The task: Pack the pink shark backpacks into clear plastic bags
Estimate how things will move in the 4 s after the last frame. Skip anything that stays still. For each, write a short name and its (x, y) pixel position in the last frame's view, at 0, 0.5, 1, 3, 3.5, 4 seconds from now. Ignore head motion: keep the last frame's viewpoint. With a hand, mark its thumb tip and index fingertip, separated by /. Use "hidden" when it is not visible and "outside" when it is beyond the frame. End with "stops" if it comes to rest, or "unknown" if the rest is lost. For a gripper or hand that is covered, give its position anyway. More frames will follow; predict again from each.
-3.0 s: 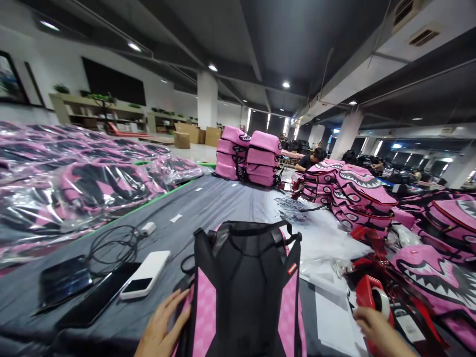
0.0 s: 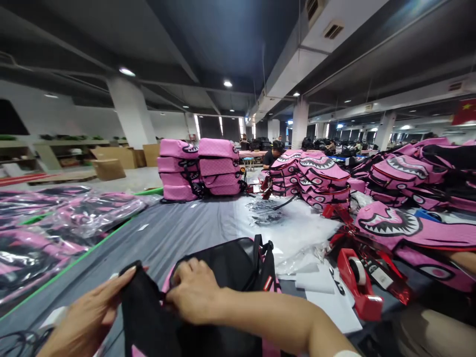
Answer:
pink and black shark backpack: (216, 302) (222, 306) (221, 301) (225, 304) (223, 322) (227, 316)
left hand: (133, 273)/(137, 274) (208, 257)/(209, 263) (206, 256)/(198, 253) (253, 252)/(266, 235) (266, 343)/(264, 327) (189, 331)/(194, 304)
right hand: (163, 321)/(174, 316) outside (248, 295)/(250, 303) (270, 229)/(272, 238) (241, 233)/(248, 230) (231, 254)/(235, 239)

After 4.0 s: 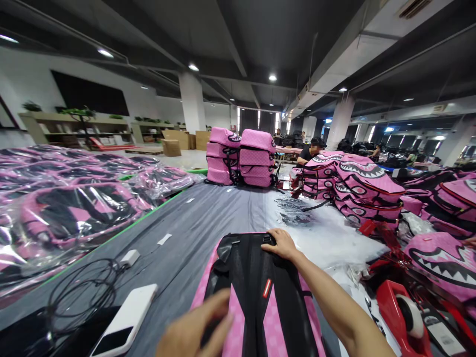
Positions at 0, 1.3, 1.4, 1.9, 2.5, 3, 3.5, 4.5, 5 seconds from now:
pink and black shark backpack: (251, 307) (245, 333) (243, 321) (240, 304) (239, 304) (233, 304) (238, 305) (241, 323) (238, 304)
left hand: (224, 314)/(228, 288) (240, 252)/(231, 248) (250, 262)/(237, 248) (248, 263)/(237, 249) (250, 253)/(250, 244) (263, 346)/(251, 346) (263, 324)/(262, 315) outside/(257, 314) (246, 280)/(245, 262)
right hand: (261, 247)/(266, 233) (251, 252)/(256, 245) (249, 249)/(255, 244) (269, 245)/(266, 234) (256, 272)/(253, 263) (243, 304)/(237, 286) outside (253, 268)/(252, 251) (250, 298)/(251, 275)

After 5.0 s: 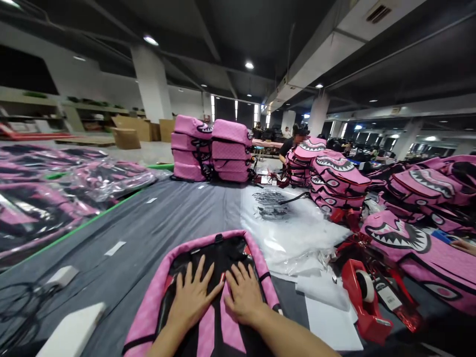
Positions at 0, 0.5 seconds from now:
pink and black shark backpack: (208, 307) (214, 281)
right hand: (222, 298)/(223, 275) (262, 228)/(263, 229)

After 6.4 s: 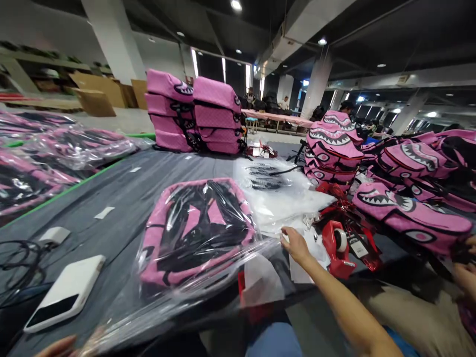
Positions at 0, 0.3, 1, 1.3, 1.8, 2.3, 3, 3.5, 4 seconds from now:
clear plastic bag: (192, 253) (192, 259) (192, 256) (190, 253) (192, 252) (192, 249) (203, 244) (204, 240) (201, 253)
right hand: (279, 240)/(275, 244) (269, 272)/(273, 282) (267, 299)/(264, 269) (274, 323)/(264, 287) (282, 310)/(272, 292) (280, 306)/(272, 292) (276, 272)/(275, 252) (277, 229)/(268, 223) (287, 270)/(287, 272)

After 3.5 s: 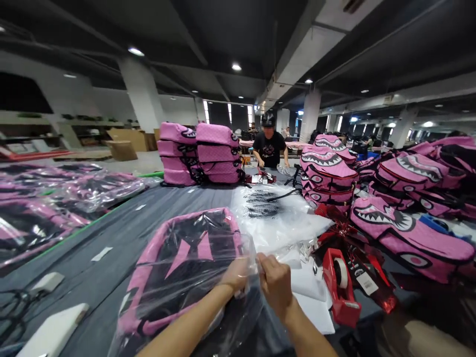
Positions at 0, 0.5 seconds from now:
clear plastic bag: (186, 283) (185, 298)
left hand: (253, 262)/(249, 263) (251, 282)/(251, 259)
right hand: (261, 265)/(253, 258) (281, 316)/(282, 318)

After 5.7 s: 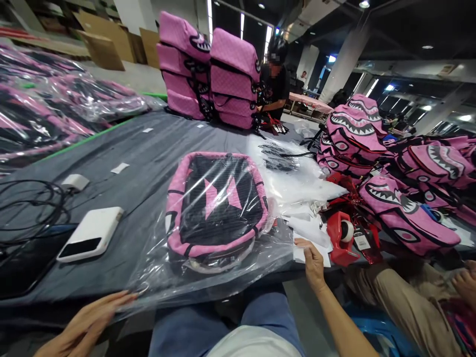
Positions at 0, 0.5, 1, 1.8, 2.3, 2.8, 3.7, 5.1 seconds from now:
clear plastic bag: (214, 230) (217, 220) (214, 223) (218, 228) (217, 223) (213, 225) (217, 222) (210, 222)
right hand: (305, 246)/(296, 248) (293, 227)/(288, 230) (295, 228)/(288, 230) stops

